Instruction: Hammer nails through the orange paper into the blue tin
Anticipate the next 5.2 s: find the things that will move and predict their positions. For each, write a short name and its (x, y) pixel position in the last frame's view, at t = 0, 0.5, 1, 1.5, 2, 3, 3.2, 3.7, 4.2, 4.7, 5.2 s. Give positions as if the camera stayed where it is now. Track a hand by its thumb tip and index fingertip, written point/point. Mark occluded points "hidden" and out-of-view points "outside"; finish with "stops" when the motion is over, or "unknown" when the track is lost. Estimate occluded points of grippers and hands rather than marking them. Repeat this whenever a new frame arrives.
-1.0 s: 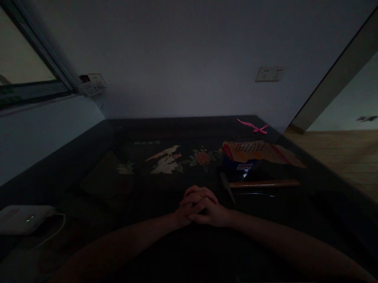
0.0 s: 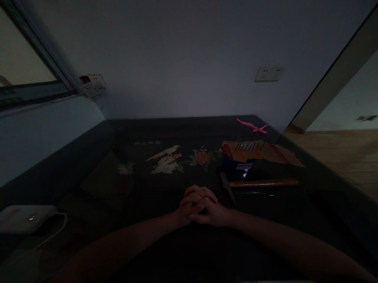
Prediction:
left hand: (209, 204)/(216, 204) (209, 205)/(216, 205) (208, 207)/(216, 205) (209, 206)/(216, 205) (209, 204)/(216, 206) (208, 204)/(216, 205) (208, 205)/(215, 205) (209, 206)/(216, 205) (209, 207)/(216, 209) (213, 232)/(223, 203) (214, 218)/(225, 222)
right hand: (187, 222)/(179, 207) (187, 221)/(179, 206) (187, 221)/(179, 206) (187, 221)/(179, 207) (187, 221)/(179, 206) (187, 221)/(179, 206) (187, 222)/(179, 207) (187, 221)/(180, 207) (187, 222)/(178, 204) (205, 235)/(190, 215) (284, 185)/(274, 176)

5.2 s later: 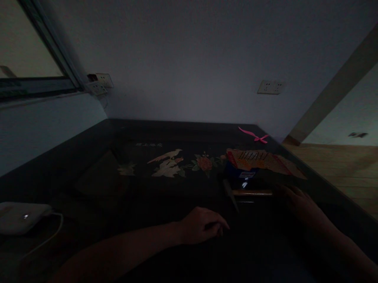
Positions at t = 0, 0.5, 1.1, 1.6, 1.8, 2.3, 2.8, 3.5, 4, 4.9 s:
wooden-handled hammer: (258, 193) (248, 198) (190, 186) (169, 164) (167, 161) stops
blue tin: (242, 173) (242, 173) (242, 173) (242, 173) (242, 173) (242, 173) (232, 180) (217, 189) (208, 204) (209, 205)
orange patterned paper: (263, 161) (263, 161) (263, 161) (263, 161) (263, 161) (263, 161) (253, 166) (240, 174) (227, 185) (227, 187)
small bunch of dark nails: (243, 155) (243, 155) (243, 155) (243, 155) (243, 155) (243, 155) (243, 155) (243, 155) (195, 182) (139, 180)
left hand: (219, 226)/(229, 230) (221, 258)/(230, 254) outside outside/(211, 282) outside/(211, 281) (219, 281)/(221, 280) (222, 275)/(230, 269) (203, 183)/(210, 172) (198, 181)/(197, 182) (140, 179)/(142, 181)
right hand: (286, 195)/(275, 185) (296, 208)/(283, 206) (207, 218)/(197, 202) (171, 188)/(172, 181) (167, 182)/(168, 176) (183, 185)/(184, 180) unknown

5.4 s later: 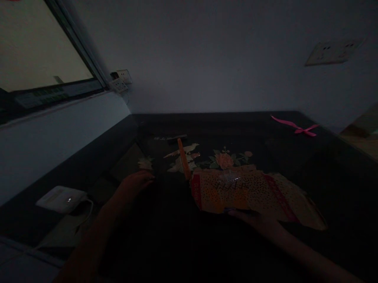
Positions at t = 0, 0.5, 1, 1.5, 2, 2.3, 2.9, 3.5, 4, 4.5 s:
small bunch of dark nails: (222, 186) (222, 186) (222, 186) (224, 188) (212, 179) (156, 170) (145, 181) hidden hidden hidden
right hand: (230, 213)/(229, 211) (229, 211)/(226, 206) (229, 211)/(224, 204) (229, 211)/(224, 203) (230, 212)/(225, 202) (230, 212)/(225, 202) (239, 220)/(229, 213) (232, 213)/(228, 206) (230, 212)/(226, 208) (228, 213)/(224, 202)

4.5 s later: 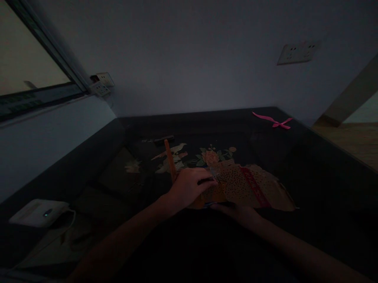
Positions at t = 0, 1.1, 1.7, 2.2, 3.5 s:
small bunch of dark nails: (215, 180) (138, 191) hidden hidden hidden
left hand: (215, 182)/(215, 186) (131, 197)/(136, 191) (135, 183)/(141, 175) (139, 166)/(146, 163) (148, 169)/(149, 174)
right hand: (212, 206)/(208, 196) (222, 209)/(214, 208) (218, 209)/(213, 206) (219, 208)/(212, 207) (220, 209)/(216, 206)

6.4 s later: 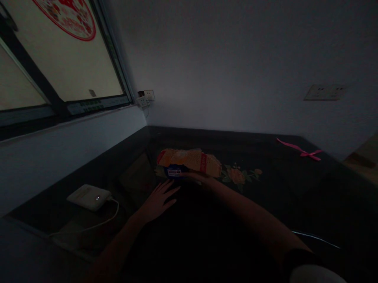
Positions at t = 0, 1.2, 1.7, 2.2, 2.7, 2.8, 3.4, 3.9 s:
left hand: (175, 201)/(180, 188) (170, 194)/(173, 186) (179, 191)/(183, 184) (251, 247)/(241, 242) (246, 241)/(238, 237) (245, 241)/(238, 237) (263, 261)/(252, 250) (241, 234)/(234, 233)
right hand: (179, 167)/(179, 160) (197, 194)/(194, 183) (257, 219)/(247, 206) (246, 209)/(245, 215) (240, 221)/(244, 227) (239, 223)/(242, 226) (240, 226)/(237, 218) (240, 230)/(240, 227)

